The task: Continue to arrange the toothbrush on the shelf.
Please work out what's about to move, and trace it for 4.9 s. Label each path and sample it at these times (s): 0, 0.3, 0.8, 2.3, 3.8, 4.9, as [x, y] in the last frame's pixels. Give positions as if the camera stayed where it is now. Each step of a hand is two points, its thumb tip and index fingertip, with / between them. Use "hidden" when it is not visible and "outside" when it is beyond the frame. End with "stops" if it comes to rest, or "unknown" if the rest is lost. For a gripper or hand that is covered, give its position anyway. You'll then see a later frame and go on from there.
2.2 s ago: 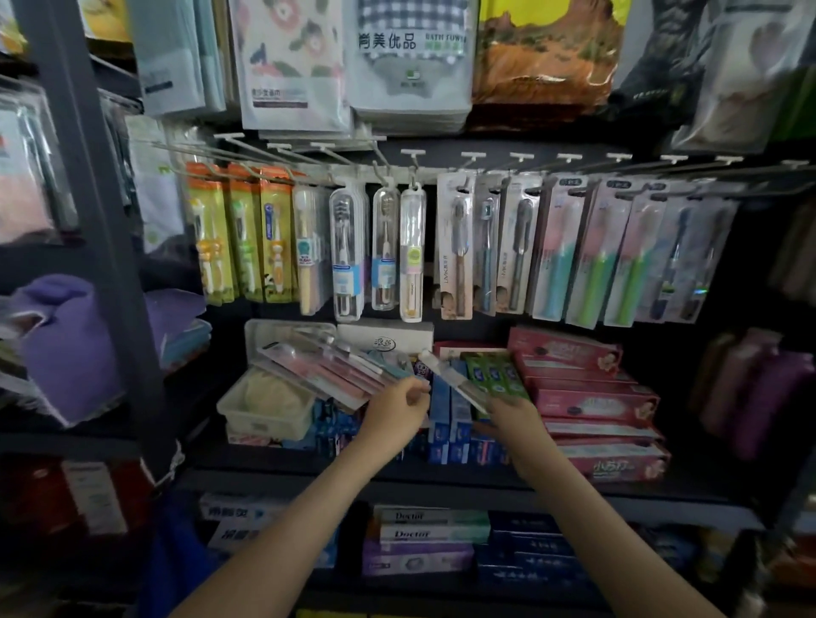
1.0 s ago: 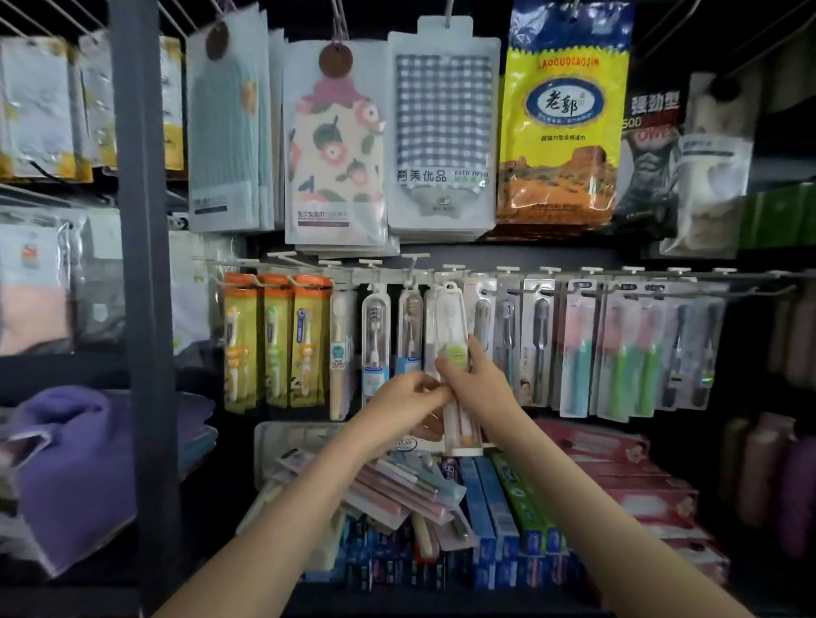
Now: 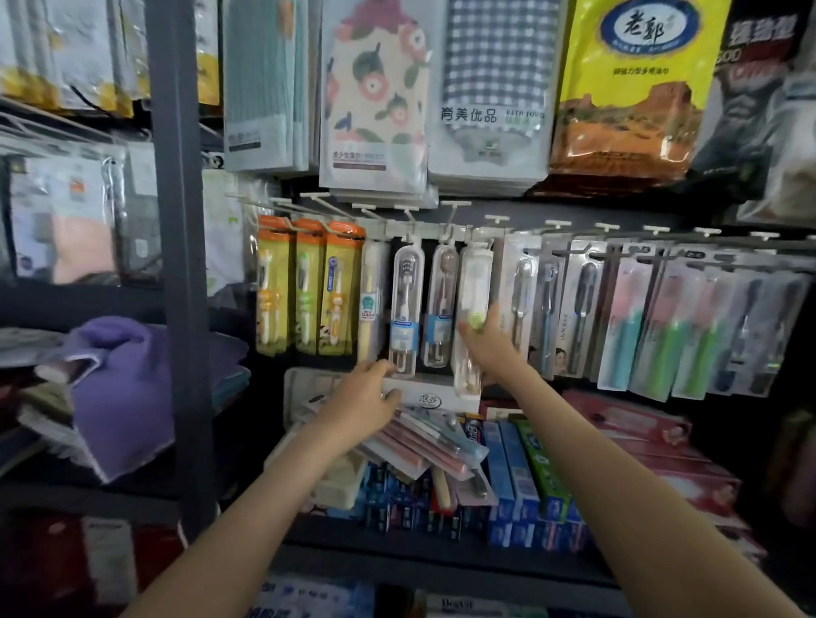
gray toothbrush in pale pink pack: [431, 431] [431, 431] [418, 432] [584, 441] [754, 323] [739, 333]
blue toothbrush in pink and teal pack: [451, 438] [451, 438] [451, 438] [451, 438] [451, 438] [460, 423]
left hand: [400, 386]/[397, 364] [373, 428]/[376, 410] [395, 453]/[396, 436] [548, 473]/[538, 463] [656, 401]/[657, 351] [415, 494]/[414, 477]
right hand: [460, 320]/[497, 300] [417, 434]/[447, 409] [437, 446]/[450, 448] [574, 445]/[580, 429] [732, 397]/[738, 367] [487, 453]/[495, 441]

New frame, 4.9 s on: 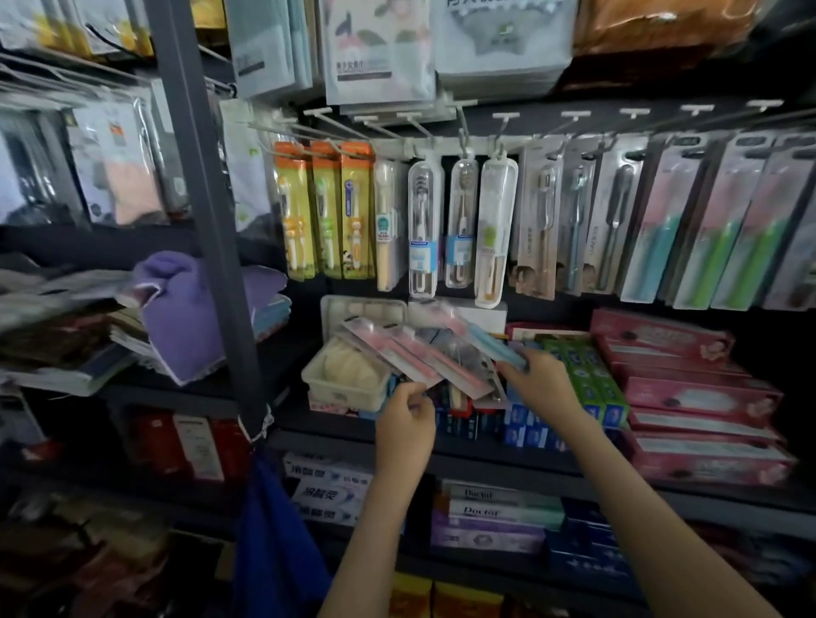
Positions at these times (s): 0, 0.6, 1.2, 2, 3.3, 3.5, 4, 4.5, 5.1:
blue toothbrush in pink and teal pack: [477, 336] [414, 376] [364, 373] [501, 375] [637, 260] [637, 260] [666, 258] [699, 233] [667, 228]
pink toothbrush in pink and teal pack: [441, 362] [441, 362] [447, 340] [563, 378] [746, 234] [743, 225] [724, 230] stops
left hand: [427, 394]/[429, 382] [443, 388]/[437, 371] [388, 392]/[380, 373] [539, 403]/[535, 381] [676, 290]/[682, 267] [677, 292]/[681, 268] [693, 302]/[688, 272] [648, 287]/[622, 259] [472, 353]/[470, 330]
right hand: [502, 363]/[512, 354] [475, 386]/[470, 372] [463, 370]/[478, 337] [608, 450]/[604, 396] [757, 303]/[807, 243] [740, 290]/[792, 242] [668, 268]/[697, 228] [693, 233]/[735, 201] [519, 328]/[531, 294]

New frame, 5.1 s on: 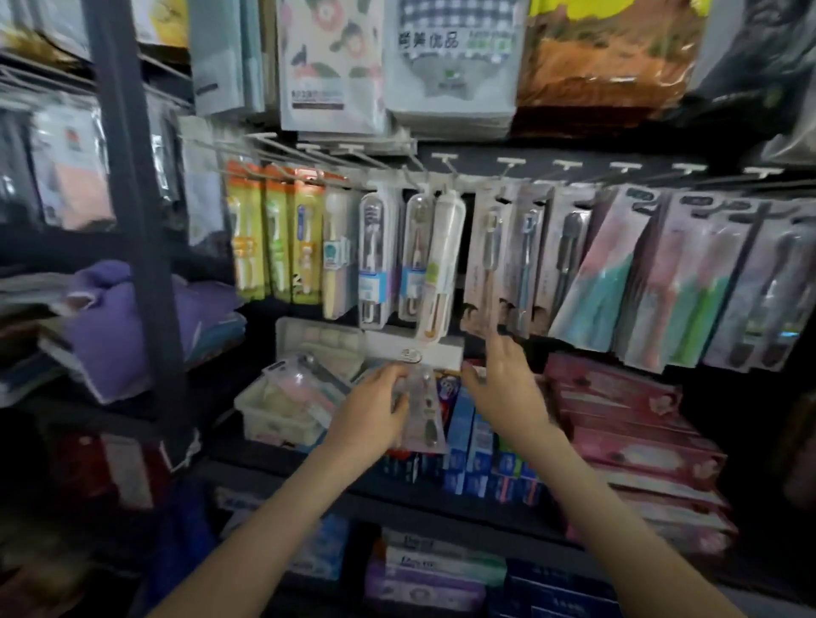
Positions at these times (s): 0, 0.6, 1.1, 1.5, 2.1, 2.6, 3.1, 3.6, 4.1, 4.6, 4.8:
pink toothbrush in pink and teal pack: [306, 392] [296, 395] [272, 387] [284, 490] [389, 468] [428, 398] [371, 321] [382, 304] [367, 302] [396, 311] [401, 321]
gray-blue toothbrush in white pack: [329, 380] [322, 379] [329, 418] [336, 464] [479, 468] [572, 446] [507, 280] [542, 269] [545, 262] [545, 260] [523, 265]
left hand: [400, 392]/[403, 367] [267, 429]/[275, 422] [319, 396]/[335, 402] [312, 490]/[328, 476] [413, 489]/[421, 474] [451, 422]/[457, 413] [405, 339]/[409, 336] [413, 321]/[420, 324] [405, 312]/[401, 313] [427, 331]/[432, 324] [431, 341]/[436, 331]
right hand: [451, 369]/[468, 334] [329, 436]/[340, 385] [325, 430]/[336, 401] [309, 468]/[312, 455] [465, 482]/[457, 465] [562, 434]/[573, 411] [489, 302]/[527, 257] [527, 297]/[564, 259] [527, 283]/[567, 246] [526, 272]/[577, 241] [496, 280]/[557, 247]

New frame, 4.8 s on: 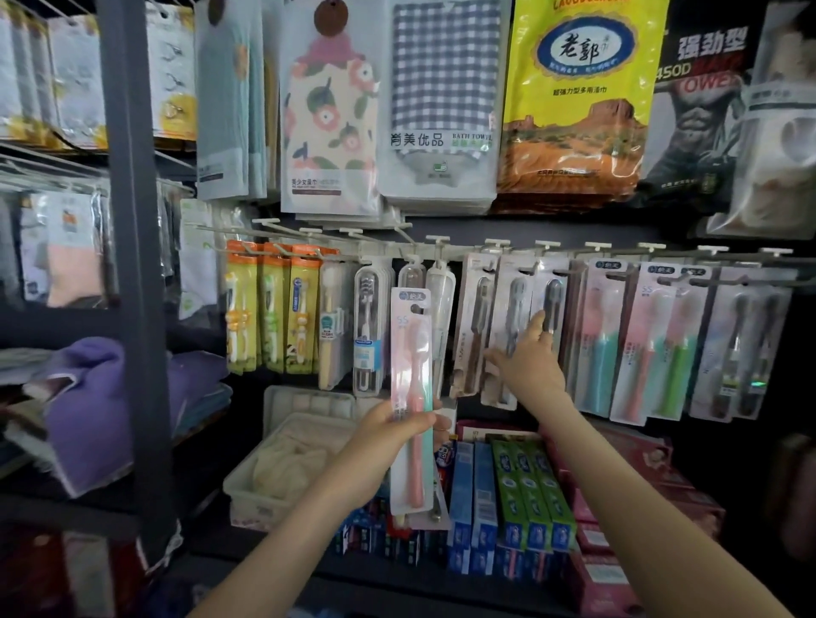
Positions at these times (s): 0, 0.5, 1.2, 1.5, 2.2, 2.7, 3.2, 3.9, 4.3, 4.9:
pink toothbrush in pink and teal pack: [412, 400] [536, 426] [699, 358] [667, 351] [638, 359] stops
gray-green toothbrush in pale pink pack: [436, 499] hidden hidden hidden [424, 477] [456, 511] [408, 551] [298, 529] [326, 484] [221, 388]
beige toothbrush in slim clear pack: [395, 481] [395, 481] [395, 481] [395, 481] [395, 481] [395, 481] [396, 480] [398, 480] [416, 462] [335, 337]
left hand: [437, 414]/[440, 402] [548, 451]/[557, 414] [541, 388]/[535, 340] [530, 412]/[516, 367] [385, 524]/[387, 490] [396, 539]/[403, 530] [418, 574]/[409, 563] [302, 559]/[295, 550] [332, 514]/[326, 505] [230, 420]/[221, 410]
right hand: [490, 346]/[544, 312] [507, 408]/[536, 398] [664, 339]/[707, 307] [635, 351]/[697, 322] [423, 497]/[443, 495] [462, 534]/[466, 540] [429, 585]/[430, 562] [406, 490]/[414, 491] [433, 508]/[438, 489] [336, 387]/[351, 346]

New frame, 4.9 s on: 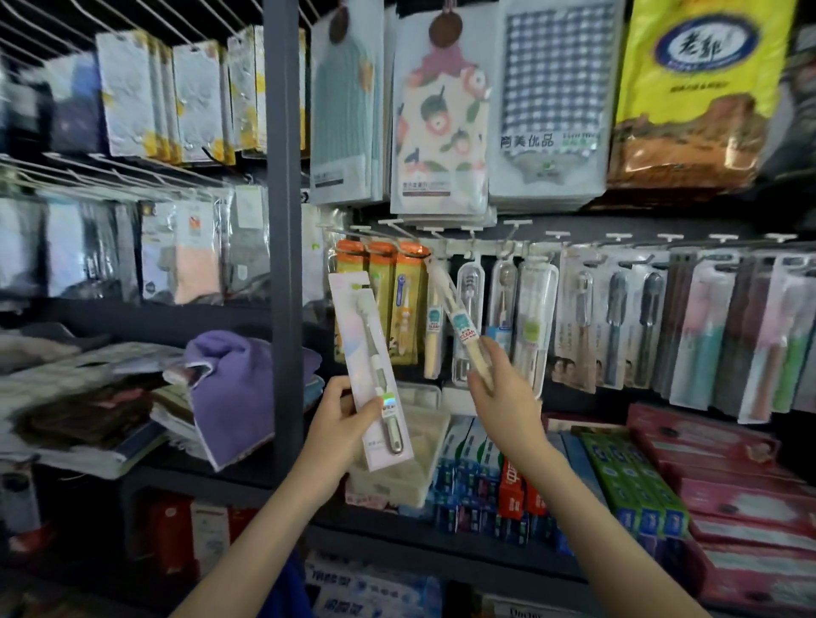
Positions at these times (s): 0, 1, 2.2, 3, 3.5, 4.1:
gray-green toothbrush in pale pink pack: [371, 370] [342, 348] outside outside outside outside
beige toothbrush in slim clear pack: [462, 325] [438, 315] [420, 321] stops
left hand: [382, 398]/[375, 389] [357, 381]/[351, 365] [669, 407]/[665, 368] [794, 360]/[775, 303] [780, 368]/[789, 303] [712, 410]/[721, 352]
right hand: [470, 370]/[478, 333] [433, 353]/[449, 332] [770, 402]/[806, 363] outside outside [774, 402]/[795, 369]

